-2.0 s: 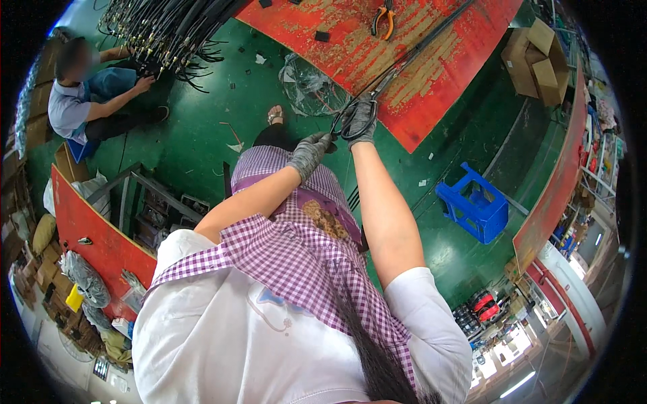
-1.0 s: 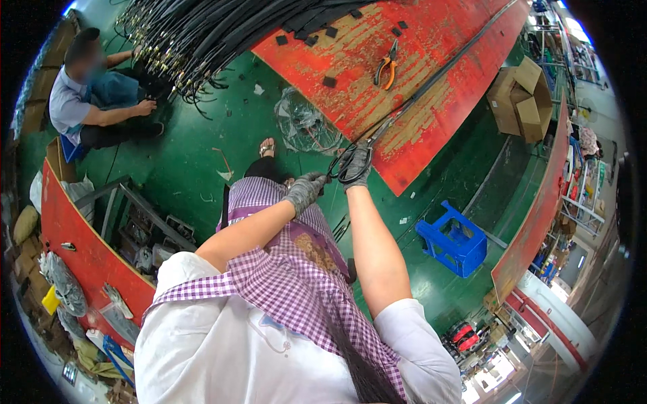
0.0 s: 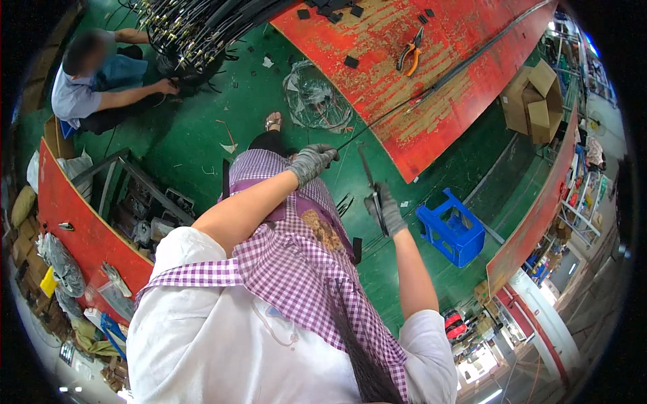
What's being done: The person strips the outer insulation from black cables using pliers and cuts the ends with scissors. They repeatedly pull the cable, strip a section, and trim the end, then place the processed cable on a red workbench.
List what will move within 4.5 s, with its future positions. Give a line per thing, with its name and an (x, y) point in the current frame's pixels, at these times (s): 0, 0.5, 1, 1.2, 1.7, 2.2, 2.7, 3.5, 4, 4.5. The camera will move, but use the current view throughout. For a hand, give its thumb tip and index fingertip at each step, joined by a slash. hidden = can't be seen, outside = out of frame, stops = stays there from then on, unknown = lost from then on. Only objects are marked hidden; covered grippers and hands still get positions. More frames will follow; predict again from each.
large black scissors: (374, 194) (360, 188) (358, 179) (356, 177) (357, 180) (367, 64) (356, 61) stops
black sleeved cable: (460, 67) (461, 70) (458, 70) (457, 72) (473, 62) (473, 62) (473, 62) (521, 58) (552, 64) hidden
left hand: (335, 154)/(336, 159) (334, 156)/(334, 158) (330, 157)/(329, 156) (318, 166)/(316, 161) (312, 163)/(311, 159) (297, 148)/(296, 143) (343, 104)/(340, 96) (417, 90)/(412, 82) (445, 76)/(442, 80) unknown
right hand: (368, 191)/(371, 187) (356, 183)/(353, 177) (356, 174)/(352, 174) (352, 172)/(350, 172) (350, 178)/(351, 178) (362, 68)/(377, 58) (329, 132)/(323, 124) (390, 178)/(389, 169) (385, 149)/(381, 150) (383, 154)/(385, 156)

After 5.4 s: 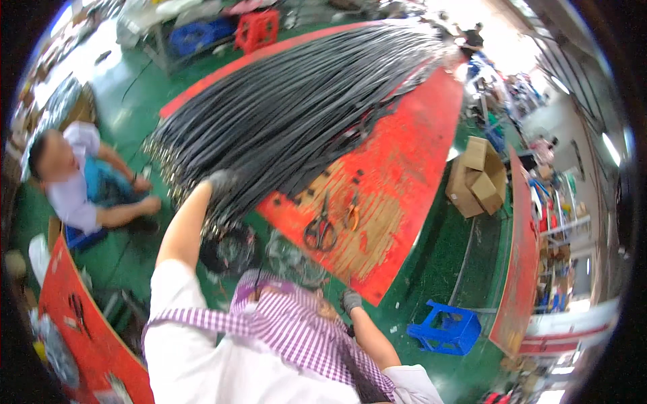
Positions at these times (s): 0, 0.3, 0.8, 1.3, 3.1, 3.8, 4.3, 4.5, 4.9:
black sleeved cable: (318, 136) (290, 161) hidden hidden hidden hidden hidden hidden hidden
long thin black cable: hidden hidden hidden hidden hidden (201, 372) (274, 370) (317, 369) (343, 380)
left hand: (243, 174)/(242, 177) (223, 212)/(223, 204) (206, 235)/(205, 230) (201, 285)/(199, 286) (56, 324)/(53, 318) (168, 372)/(172, 364) (130, 332)/(133, 325) (104, 325)/(104, 321) (78, 342)/(80, 339)
right hand: (344, 288)/(344, 291) (347, 297)/(347, 302) (340, 280)/(335, 288) (329, 288)/(325, 291) outside/(372, 403) (248, 399)/(246, 392) (355, 366)/(358, 361) (421, 354)/(424, 347) (466, 335)/(469, 330)

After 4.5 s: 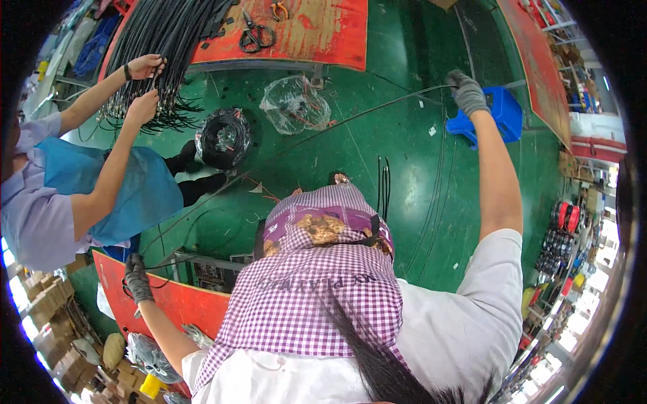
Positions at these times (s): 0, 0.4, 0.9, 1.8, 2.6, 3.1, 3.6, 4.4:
long thin black cable: (329, 126) (377, 126) (279, 276) outside outside (273, 369) (270, 337) (421, 247)
left hand: (134, 256)/(136, 256) (134, 307)/(135, 303) (137, 338)/(137, 334) outside outside outside outside (149, 212)/(143, 206)
right hand: (451, 83)/(450, 76) (493, 63)/(493, 59) (415, 1)/(409, 1) unknown

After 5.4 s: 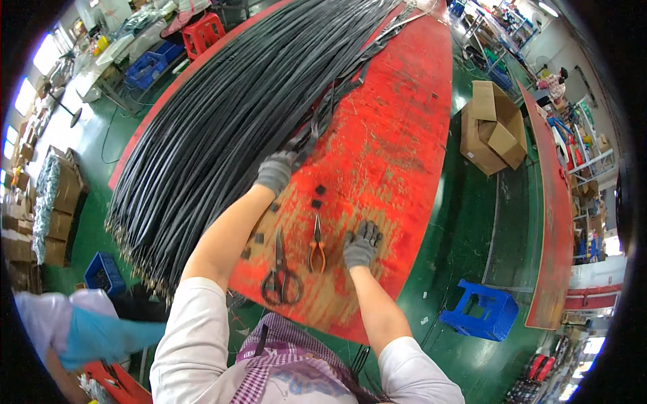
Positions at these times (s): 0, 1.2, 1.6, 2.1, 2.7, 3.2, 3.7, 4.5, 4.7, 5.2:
flat black fabric sleeve: hidden (355, 70) (359, 69) (353, 57) (377, 128) (385, 165) (381, 190) stops
coil of black cable: (226, 278) (226, 278) (226, 278) (226, 278) (226, 278) (226, 278) (226, 278) (226, 278) (224, 280) (207, 295)
left hand: (291, 165)/(294, 157) (341, 77)/(339, 78) (346, 82)/(343, 82) (341, 69)/(337, 69) (350, 266)/(346, 269) (358, 310)/(362, 313) (272, 377)/(272, 373) (243, 377)/(233, 378) (236, 375)/(227, 375) (242, 377)/(233, 377)
right hand: (351, 235)/(366, 224) (346, 244)/(361, 231) (346, 244)/(360, 231) (345, 242)/(359, 231) (347, 237)/(361, 224) (371, 255)/(358, 258) (325, 324)/(324, 324) (228, 304)/(233, 301) (222, 287)/(223, 280) (226, 320)/(227, 319)

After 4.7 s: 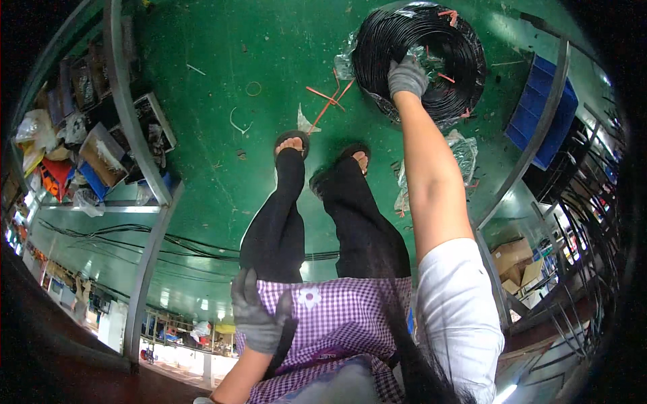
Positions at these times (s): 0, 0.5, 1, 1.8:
coil of black cable: (419, 65) (436, 77) hidden outside
left hand: (285, 294)/(250, 273) (291, 298)/(260, 279) outside outside
right hand: (397, 60)/(411, 58) (391, 155)/(388, 152) outside (311, 400)/(311, 388)

